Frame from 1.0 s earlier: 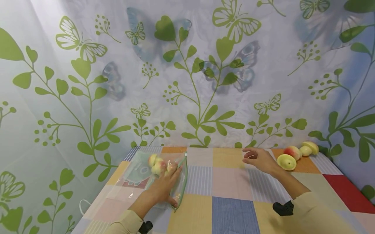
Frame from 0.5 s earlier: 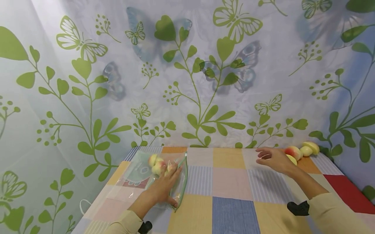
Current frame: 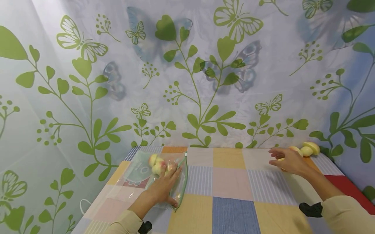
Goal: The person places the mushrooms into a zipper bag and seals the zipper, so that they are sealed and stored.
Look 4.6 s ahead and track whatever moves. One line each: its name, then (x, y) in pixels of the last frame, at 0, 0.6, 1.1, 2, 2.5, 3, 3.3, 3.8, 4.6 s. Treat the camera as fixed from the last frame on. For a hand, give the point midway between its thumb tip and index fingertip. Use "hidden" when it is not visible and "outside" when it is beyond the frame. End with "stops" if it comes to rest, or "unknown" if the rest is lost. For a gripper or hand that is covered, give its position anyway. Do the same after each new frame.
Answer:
yellow toy mushroom with red-tipped cap: (283, 164) (283, 164) (286, 163) (289, 163) (287, 161) (280, 156) (275, 158) (266, 159) (252, 163)
right hand: (272, 158) (284, 158) (290, 166) (297, 166) (295, 163) (289, 158) (285, 159) (274, 160) (259, 165)

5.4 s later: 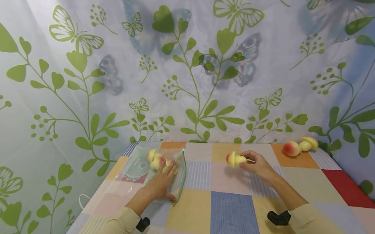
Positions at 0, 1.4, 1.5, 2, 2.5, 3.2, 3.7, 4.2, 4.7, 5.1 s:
yellow toy mushroom with red-tipped cap: (236, 159) (204, 162) (202, 163) (196, 164) (189, 167) (185, 168) (183, 167) (183, 165) (180, 164) (178, 163)
right hand: (243, 162) (210, 162) (208, 162) (201, 164) (194, 166) (188, 168) (187, 166) stops

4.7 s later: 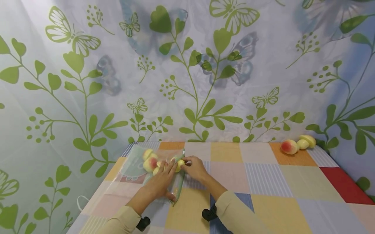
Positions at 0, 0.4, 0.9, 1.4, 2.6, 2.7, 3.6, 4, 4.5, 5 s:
yellow toy mushroom with red-tipped cap: (178, 164) (177, 162) (175, 162) (174, 162) (167, 159) stops
right hand: (183, 164) (184, 164) (182, 163) (182, 163) (185, 163) (187, 163) (208, 156) (215, 154) (230, 151) (253, 143)

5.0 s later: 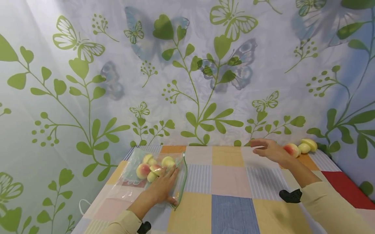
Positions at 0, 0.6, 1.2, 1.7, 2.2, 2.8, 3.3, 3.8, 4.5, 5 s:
yellow toy mushroom with red-tipped cap: (292, 150) (292, 150) (292, 150) (292, 150) (290, 151) (291, 153) (287, 151) (280, 146) (267, 149) (259, 151)
right hand: (254, 146) (274, 140) (299, 142) (303, 146) (301, 152) (302, 155) (297, 153) (288, 150) (273, 151) (266, 154)

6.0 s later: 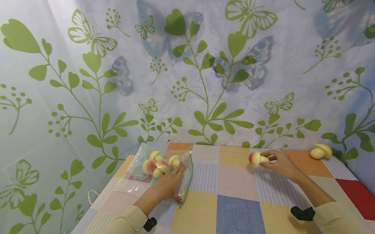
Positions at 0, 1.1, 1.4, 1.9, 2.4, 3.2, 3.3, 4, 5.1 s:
yellow toy mushroom with red-tipped cap: (258, 159) (246, 164) (243, 165) (236, 167) (228, 167) (213, 169) (210, 170) (198, 175) (187, 177)
right hand: (263, 161) (251, 165) (249, 167) (242, 168) (234, 168) (217, 170) (216, 171) (202, 176) (191, 176)

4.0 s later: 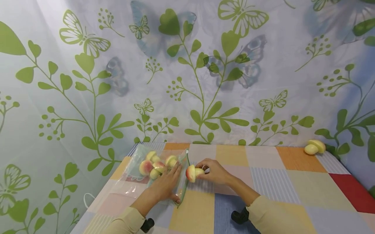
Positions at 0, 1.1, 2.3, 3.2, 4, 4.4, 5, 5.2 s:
yellow toy mushroom with red-tipped cap: (194, 173) (184, 175) (174, 170) (166, 170) stops
right hand: (199, 174) (187, 175) (182, 175) (188, 171) (205, 167) (216, 162) (228, 160) (235, 158)

